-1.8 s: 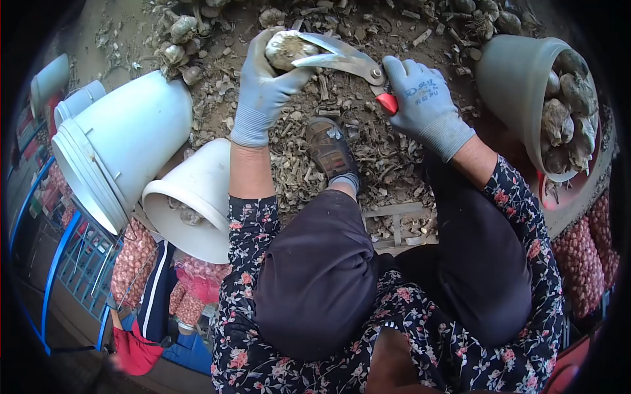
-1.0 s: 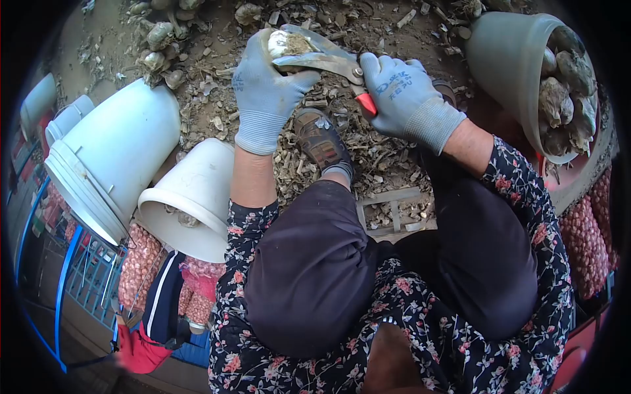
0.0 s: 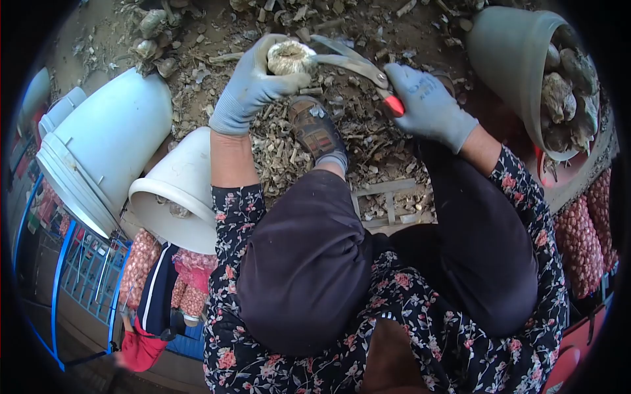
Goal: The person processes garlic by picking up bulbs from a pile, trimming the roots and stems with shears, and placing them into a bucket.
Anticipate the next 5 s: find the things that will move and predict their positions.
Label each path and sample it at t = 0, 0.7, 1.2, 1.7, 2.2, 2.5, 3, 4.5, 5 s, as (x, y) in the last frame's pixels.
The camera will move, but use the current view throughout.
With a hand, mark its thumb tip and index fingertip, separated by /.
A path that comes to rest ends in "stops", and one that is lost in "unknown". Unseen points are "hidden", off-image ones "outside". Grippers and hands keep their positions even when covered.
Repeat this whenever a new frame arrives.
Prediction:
red-handled shears: (381, 78) (381, 79) (363, 75) (377, 59) (374, 55) (355, 40) (376, 49) (392, 60) (400, 41)
garlic bulb: (289, 59) (274, 43) (298, 54) hidden hidden hidden hidden hidden hidden
garlic bulb: (242, 3) (242, 3) (242, 3) (242, 3) (262, 7) (283, 10) (291, 25) hidden hidden
left hand: (304, 80)/(298, 49) (285, 56)/(278, 24) (302, 54)/(293, 30) (151, 195)/(139, 194) (284, 10)/outside (305, 17)/(283, 1) (312, 35)/(284, 13) outside (334, 17)/(318, 1)
right hand: (388, 100)/(393, 79) (378, 115)/(370, 105) (353, 99)/(363, 107) (369, 89)/(378, 98) (380, 84)/(386, 68) (352, 63)/(367, 47) (376, 74)/(385, 54) (396, 86)/(408, 71) (405, 65)/(413, 45)

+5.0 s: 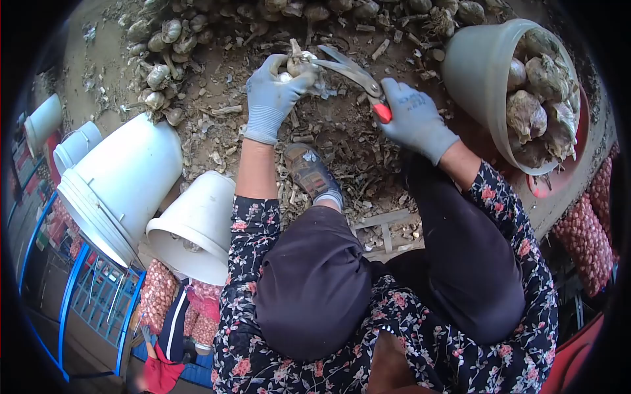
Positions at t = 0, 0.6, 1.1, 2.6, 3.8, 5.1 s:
red-handled shears: (373, 88) (366, 107) (360, 115) (342, 121) (354, 127) (325, 110)
garlic bulb: (298, 69) (241, 97) hidden (269, 112) hidden hidden
left hand: (312, 75)/(298, 59) (256, 98)/(242, 91) (244, 111)/(242, 99) (299, 128)/(290, 109) (160, 130)/(135, 130) (276, 123)/(263, 93)
right hand: (379, 111)/(386, 89) (367, 129)/(376, 112) (364, 137)/(373, 122) (353, 143)/(354, 115) (359, 147)/(365, 129) (334, 129)/(339, 102)

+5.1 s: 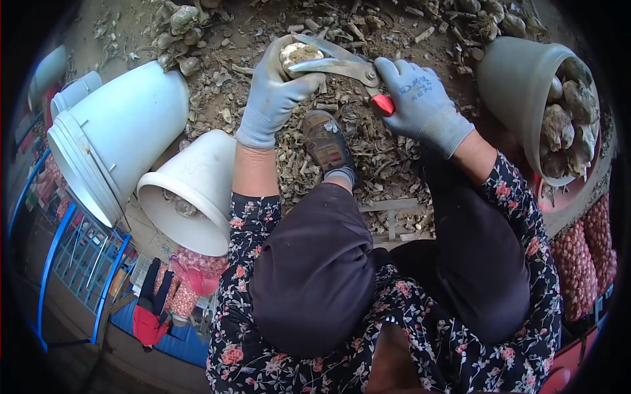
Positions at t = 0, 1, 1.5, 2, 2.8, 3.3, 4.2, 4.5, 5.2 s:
red-handled shears: (370, 76) (375, 97) (384, 97) (373, 68) (389, 84) (377, 93) (375, 100) (387, 106) (394, 97)
garlic bulb: (300, 59) (308, 92) hidden hidden hidden hidden hidden hidden hidden
garlic bulb: (183, 19) (183, 19) (183, 19) (242, 35) (278, 69) (290, 74) (309, 83) (306, 84) (201, 180)
left hand: (321, 75)/(310, 43) (327, 113)/(319, 78) (160, 111)/(138, 108) (260, 26)/(231, 23) (289, 72)/(266, 60) (311, 91)/(288, 64) (333, 98)/(323, 67) (326, 103)/(323, 76) (223, 167)/(180, 159)
right hand: (376, 97)/(385, 71) (387, 120)/(392, 102) (382, 115)/(393, 101) (376, 92)/(381, 74) (387, 107)/(400, 99) (386, 116)/(394, 96) (385, 123)/(391, 105) (392, 123)/(396, 102) (386, 120)/(401, 111)

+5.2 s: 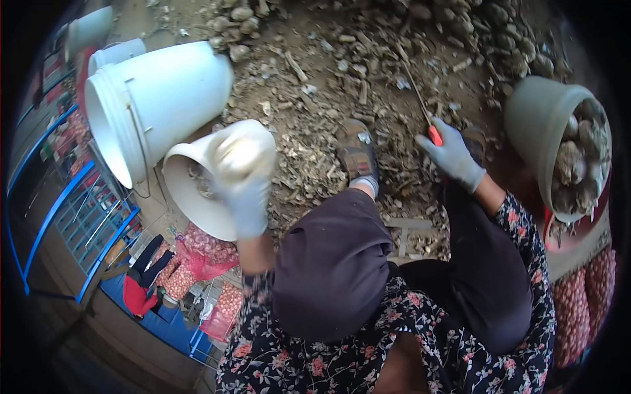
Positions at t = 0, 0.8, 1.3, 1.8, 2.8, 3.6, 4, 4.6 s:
red-handled shears: (428, 118) (426, 107) (416, 110) (409, 91) (421, 110) (421, 103) (417, 100) (427, 113)
garlic bulb: hidden hidden (300, 37) (339, 50) (357, 64) (369, 68) (371, 62) (374, 86)
garlic bulb: hidden (273, 26) (337, 45) stops
left hand: (266, 148)/(226, 132) (284, 36)/(265, 17) (295, 53)/(282, 46) (351, 64)/(329, 34) (366, 85)/(353, 46) (385, 92)/(377, 53) (388, 81)/(365, 42) (384, 104)/(383, 77)
right hand: (418, 137)/(432, 132) (417, 120)/(431, 114) (415, 129)/(423, 118) (405, 113)/(417, 98) (423, 133)/(433, 116) (423, 125)/(435, 100) (419, 123)/(432, 98) (431, 139)/(441, 125)

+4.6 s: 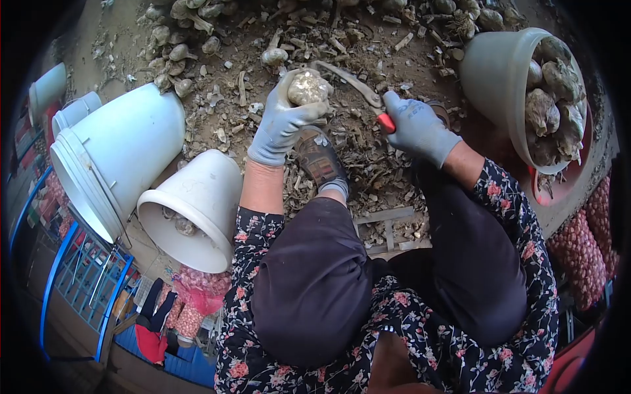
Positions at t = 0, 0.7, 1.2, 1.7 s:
garlic bulb: (309, 89) (166, 247) hidden hidden
garlic bulb: (274, 57) (274, 57) (285, 57) (299, 79)
left hand: (323, 105)/(318, 77) (175, 247)/(148, 244) (299, 60)/(272, 56) (316, 87)/(302, 70)
right hand: (385, 126)/(393, 109) (381, 131)/(389, 120) (375, 125)/(381, 111) (371, 117)/(383, 106)

